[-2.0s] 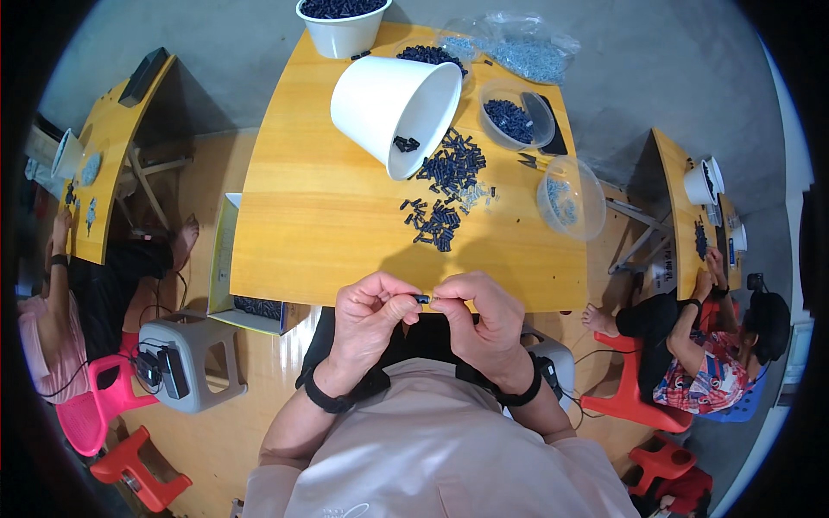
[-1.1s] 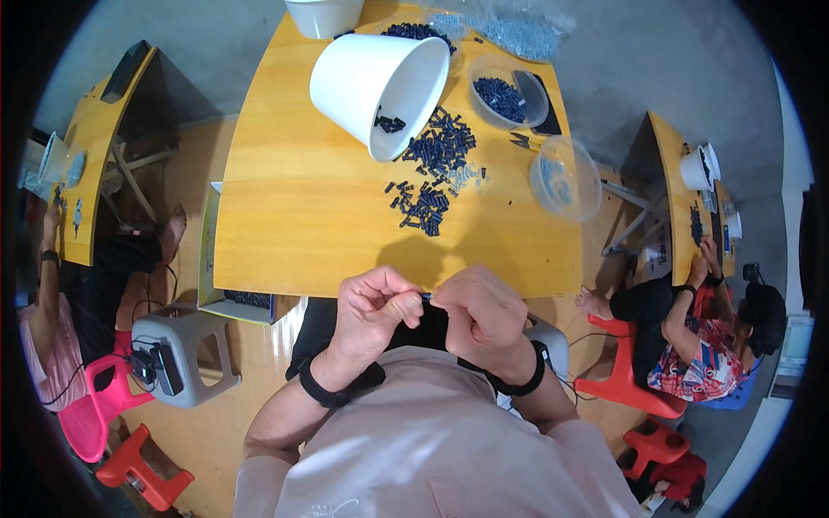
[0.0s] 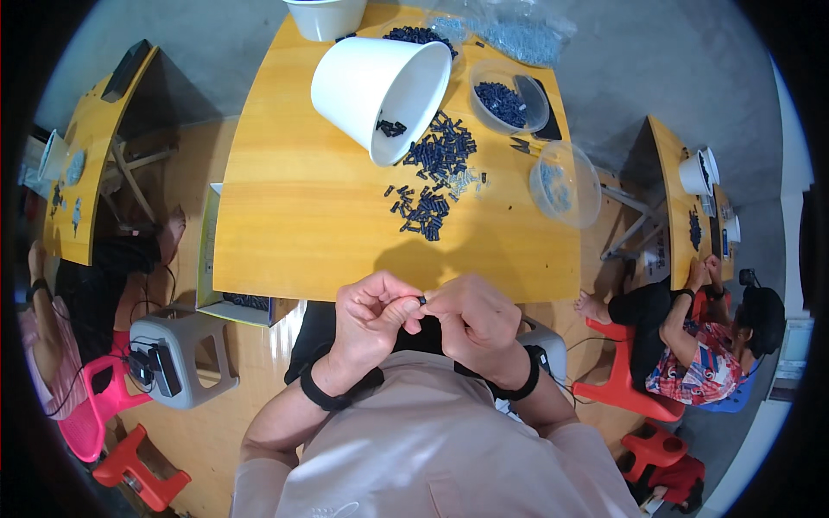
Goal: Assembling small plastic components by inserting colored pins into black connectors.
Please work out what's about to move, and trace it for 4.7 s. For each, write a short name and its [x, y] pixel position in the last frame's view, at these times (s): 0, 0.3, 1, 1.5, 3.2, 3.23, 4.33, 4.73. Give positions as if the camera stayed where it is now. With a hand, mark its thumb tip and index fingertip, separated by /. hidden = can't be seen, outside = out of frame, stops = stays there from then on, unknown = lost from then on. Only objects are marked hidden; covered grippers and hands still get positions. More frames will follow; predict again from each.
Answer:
black connector housing: [421, 300] [414, 290] [410, 290] [420, 268] [398, 258] [397, 258] [364, 264] [391, 281]
small dark plastic insert: hidden hidden hidden hidden hidden hidden [400, 263] [408, 280]
left hand: [417, 299]/[418, 299] [405, 289]/[406, 288] [407, 289]/[409, 293] [411, 266]/[417, 266] [387, 256]/[393, 259] [387, 255]/[393, 257] [357, 262]/[360, 260] [387, 282]/[387, 276]
right hand: [440, 302]/[434, 308] [439, 292]/[440, 290] [427, 296]/[424, 294] [435, 269]/[437, 270] [485, 185]/[488, 179] [485, 185]/[488, 179] [401, 273]/[403, 260] [412, 288]/[415, 277]

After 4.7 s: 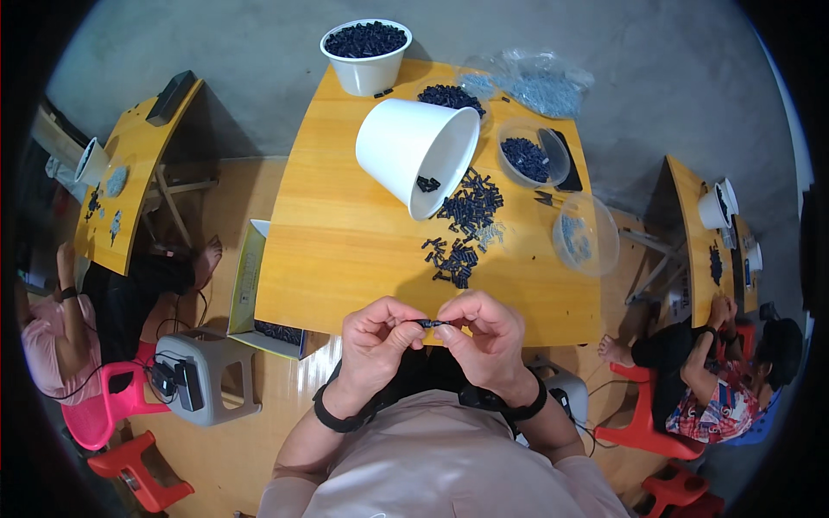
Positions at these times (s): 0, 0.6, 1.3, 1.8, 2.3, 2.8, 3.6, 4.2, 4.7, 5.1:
black connector housing: [422, 322] [438, 336] [451, 338] [447, 329] [441, 317] [442, 310] hidden hidden [442, 318] [444, 347]
small dark plastic insert: [438, 322] [449, 338] [457, 341] [456, 336] [448, 319] hidden hidden hidden hidden hidden
left hand: [419, 324]/[419, 319] [438, 336]/[434, 334] [452, 337]/[445, 338] [442, 327]/[441, 322] [447, 320]/[442, 313] [435, 313]/[440, 309] [449, 324]/[450, 322] [454, 330]/[456, 323] [443, 323]/[439, 322] [438, 339]/[442, 343]
right hand: [441, 329]/[444, 320] [452, 340]/[457, 334] [458, 340]/[465, 337] [458, 339]/[461, 330] [456, 322]/[457, 320] [446, 314]/[453, 313] [455, 325]/[471, 323] [468, 324]/[476, 326] [455, 340]/[461, 313] [439, 352]/[436, 330]

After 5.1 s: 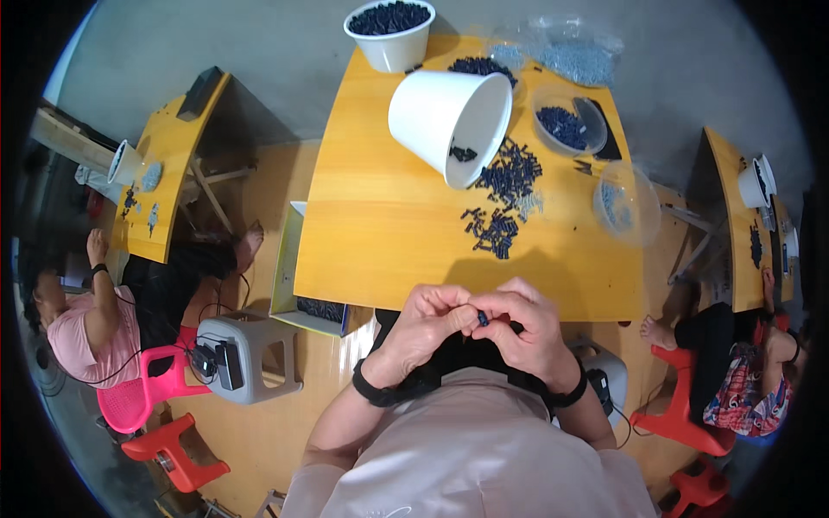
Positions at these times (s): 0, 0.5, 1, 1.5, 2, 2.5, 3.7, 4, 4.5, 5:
black connector housing: [482, 319] [445, 337] hidden hidden hidden hidden hidden hidden hidden hidden
black connector housing: hidden hidden hidden hidden hidden hidden [462, 304] [463, 318] [455, 338] [466, 339]
tiny light blue pin: hidden hidden hidden hidden hidden hidden hidden hidden [494, 290] [473, 338]
left hand: [476, 310]/[480, 314] [433, 329]/[433, 330] [286, 303]/[285, 295] [397, 259]/[393, 234] [473, 274]/[471, 257] [472, 275]/[470, 263] [461, 305]/[464, 300] [463, 318]/[466, 316] [454, 344]/[457, 340] [464, 345]/[466, 334]
right hand: [477, 324]/[473, 300] [440, 344]/[437, 319] [488, 294]/[493, 282] [515, 230]/[511, 212] [508, 197]/[506, 180] [510, 191]/[517, 185] [546, 231]/[549, 222] [544, 221]/[546, 219] [503, 298]/[497, 287] [475, 340]/[479, 336]

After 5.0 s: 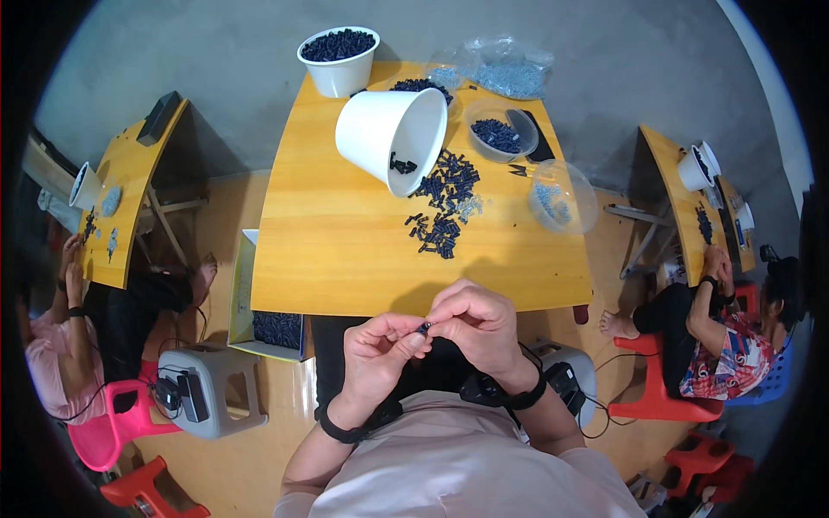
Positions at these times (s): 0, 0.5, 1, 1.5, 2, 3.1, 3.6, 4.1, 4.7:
black connector housing: [422, 329] [425, 322] [428, 316] [426, 310] [418, 298] [396, 282] [397, 278] [390, 275] [417, 292]
small dark plastic insert: hidden hidden hidden hidden hidden hidden [450, 245] [446, 262] [439, 289]
left hand: [422, 334]/[422, 324] [424, 326]/[425, 318] [425, 321]/[426, 314] [422, 314]/[423, 309] [417, 305]/[419, 301] [400, 284]/[398, 283] [399, 278]/[396, 279] [387, 274]/[389, 275] [411, 292]/[414, 292]
right hand: [431, 326]/[434, 320] [430, 317]/[435, 314] [432, 312]/[440, 307] [443, 306]/[437, 299] [431, 302]/[425, 289] [460, 226]/[458, 220] [455, 248]/[453, 242] [464, 245]/[461, 241] [443, 289]/[439, 282]

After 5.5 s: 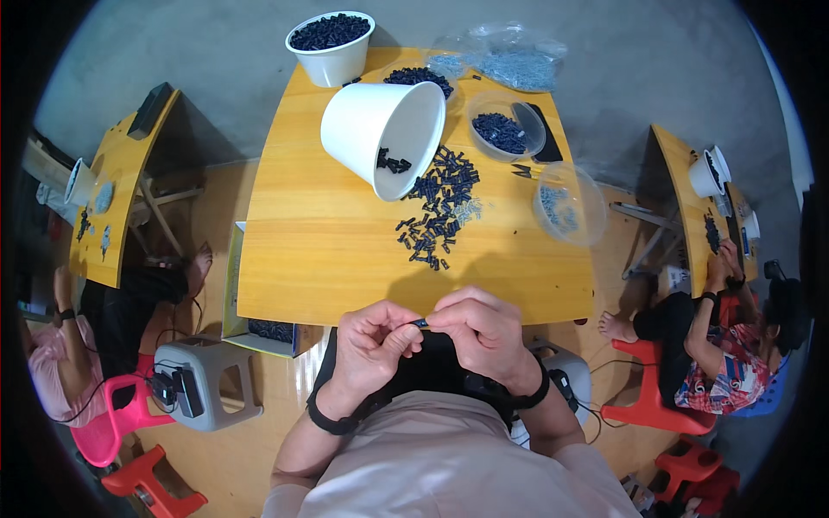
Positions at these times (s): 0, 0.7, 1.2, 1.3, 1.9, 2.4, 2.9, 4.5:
black connector housing: [418, 322] [415, 323] [403, 308] [403, 300] hidden hidden hidden hidden
small dark plastic insert: [426, 324] [426, 321] [410, 316] [413, 310] hidden hidden hidden hidden
left hand: [417, 324]/[417, 324] [410, 322]/[411, 324] [400, 305]/[402, 306] [406, 301]/[404, 302] [414, 303]/[411, 307] [413, 312]/[413, 316] [420, 314]/[417, 319] [238, 332]/[241, 341]
right hand: [439, 317]/[438, 319] [433, 321]/[431, 317] [416, 313]/[421, 312] [421, 307]/[426, 306] [425, 304]/[428, 300] [420, 311]/[433, 308] [422, 314]/[437, 314] [370, 352]/[364, 328]

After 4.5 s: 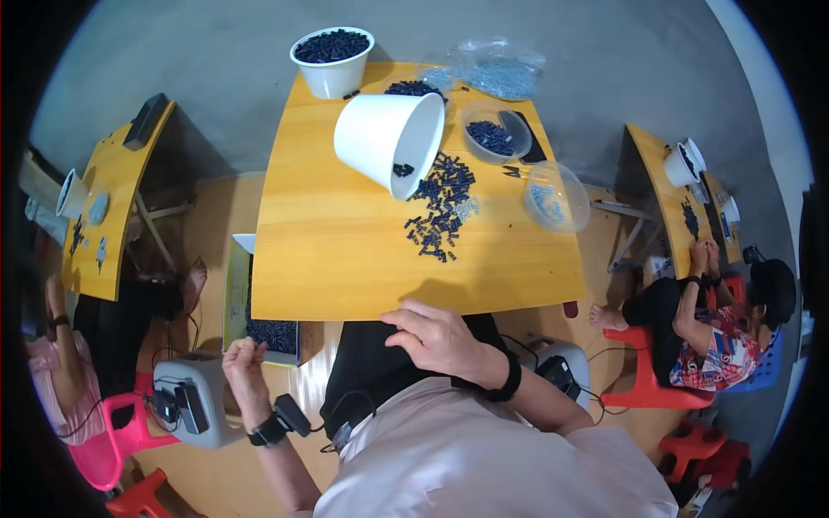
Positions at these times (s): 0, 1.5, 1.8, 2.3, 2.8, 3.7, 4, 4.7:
black connector housing: hidden hidden hidden hidden hidden [432, 224] [421, 271] [417, 292]
left hand: [249, 340]/[253, 348] [427, 292]/[422, 283] [427, 270]/[423, 258] [419, 270]/[404, 244] [422, 275]/[411, 254] [420, 268]/[412, 253] [421, 275]/[420, 268] [408, 289]/[417, 290]
right hand: [390, 342]/[385, 318] [466, 250]/[465, 246] [471, 230]/[467, 224] [452, 211]/[445, 201] [443, 196]/[432, 183] [443, 225]/[440, 216] [427, 275]/[430, 266] [446, 294]/[443, 283]

